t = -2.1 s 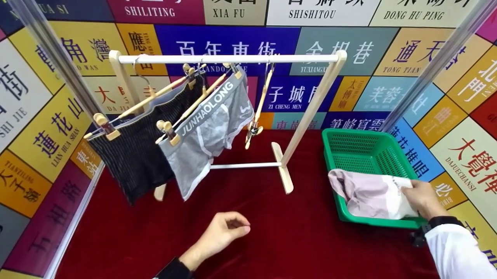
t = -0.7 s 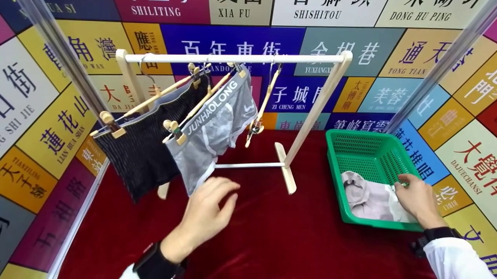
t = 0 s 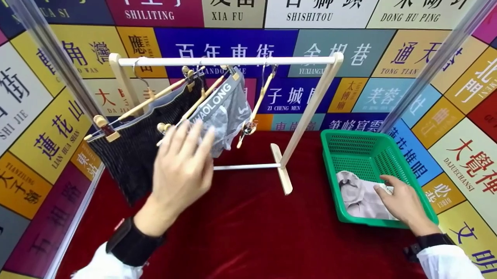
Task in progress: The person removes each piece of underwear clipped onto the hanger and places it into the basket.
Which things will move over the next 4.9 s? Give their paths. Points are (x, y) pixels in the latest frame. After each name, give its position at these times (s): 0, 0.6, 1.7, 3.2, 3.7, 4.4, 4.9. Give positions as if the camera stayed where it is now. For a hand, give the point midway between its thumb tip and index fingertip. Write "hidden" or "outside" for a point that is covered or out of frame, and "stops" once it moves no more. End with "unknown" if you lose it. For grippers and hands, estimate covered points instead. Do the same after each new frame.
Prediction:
gray boxer briefs: (219, 124) (219, 124) (205, 130) (205, 162) (210, 179) (223, 194) (235, 200)
wooden clip hanger: (202, 100) (202, 100) (199, 98) (205, 130) (209, 154) (228, 168) (245, 178)
left hand: (217, 137) (190, 110) (190, 117) (181, 155) (183, 175) (199, 186) (212, 193)
right hand: (381, 177) (376, 178) (368, 178) (364, 180) (361, 180) (350, 177) (333, 174)

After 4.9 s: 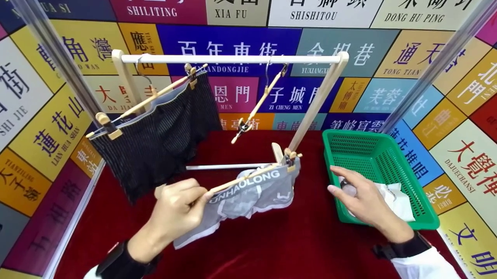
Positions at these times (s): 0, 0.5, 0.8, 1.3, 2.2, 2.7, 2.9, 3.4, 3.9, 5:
gray boxer briefs: (241, 200) (256, 211) (262, 214) (267, 214) (264, 224) (262, 233) (262, 233) (261, 234) (264, 235) (253, 240)
wooden clip hanger: (248, 177) (264, 188) (271, 193) (275, 194) (278, 194) (280, 193) (281, 194) (281, 197) (284, 197) (285, 198)
left hand: (215, 192) (230, 199) (237, 201) (241, 200) (246, 199) (248, 198) (250, 199) (251, 201) (251, 195) (248, 200)
right hand: (335, 174) (321, 169) (316, 170) (322, 180) (327, 183) (320, 179) (311, 184) (307, 192) (314, 192) (315, 193)

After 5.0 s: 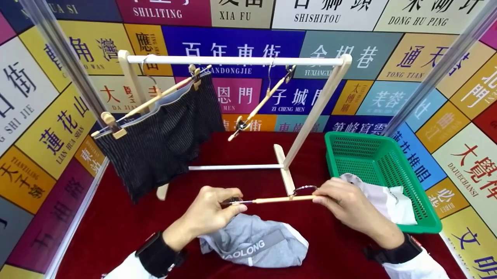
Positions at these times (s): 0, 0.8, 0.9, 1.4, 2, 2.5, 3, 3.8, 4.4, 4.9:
wooden clip hanger: (287, 199) (284, 201) (283, 201) (278, 201) (252, 195) (223, 181) (200, 167) (192, 133) (200, 110) (213, 95)
left hand: (250, 201) (259, 204) (259, 204) (251, 205) (226, 204) (198, 195) (177, 186) (173, 154) (185, 130) (200, 115)
right hand: (317, 195) (312, 197) (312, 197) (311, 195) (316, 185) (313, 194) (311, 200) (298, 213) (288, 228) (282, 234)

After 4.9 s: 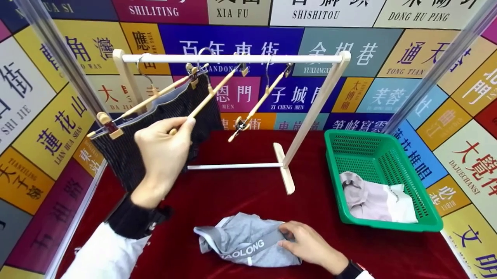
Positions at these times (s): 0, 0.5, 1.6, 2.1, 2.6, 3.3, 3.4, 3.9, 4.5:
gray boxer briefs: (251, 240) (251, 240) (251, 240) (250, 240) (250, 239) (258, 235) (258, 235) (258, 233) (259, 231)
left hand: (197, 114) (203, 112) (200, 122) (211, 150) (226, 186) (236, 224) (236, 226) (226, 230) (222, 229)
right hand: (282, 233) (280, 232) (282, 240) (286, 240) (287, 236) (290, 222) (291, 221) (299, 215) (306, 213)

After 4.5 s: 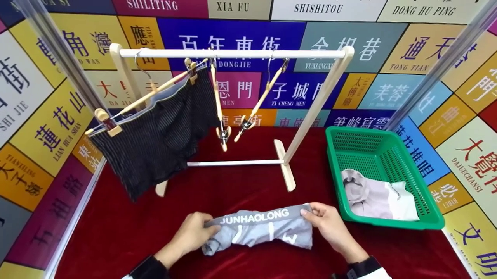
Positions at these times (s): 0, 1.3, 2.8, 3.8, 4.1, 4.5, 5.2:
gray boxer briefs: (259, 229) (266, 224) (279, 225) (283, 227) (286, 227) (280, 227) (287, 232)
left hand: (222, 226) (224, 195) (277, 200) (297, 201) (288, 201) (272, 194) (284, 202)
right hand: (307, 210) (324, 190) (295, 195) (301, 201) (302, 203) (304, 203) (312, 206)

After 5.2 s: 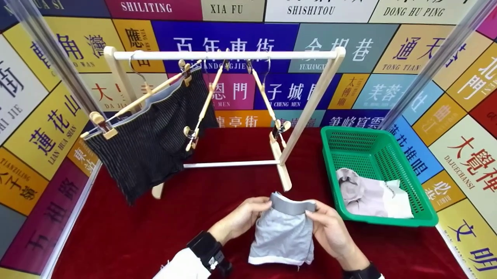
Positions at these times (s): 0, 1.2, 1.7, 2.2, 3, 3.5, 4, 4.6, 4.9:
gray boxer briefs: (283, 231) (283, 234) (282, 235) (290, 228) (310, 197) (342, 169) (351, 154) (364, 169) (363, 174)
left hand: (280, 202) (288, 206) (292, 211) (291, 225) (280, 206) (269, 207) (265, 208) (260, 210) (258, 211)
right hand: (307, 205) (298, 211) (298, 217) (307, 207) (335, 168) (361, 144) (385, 137) (400, 151) (401, 149)

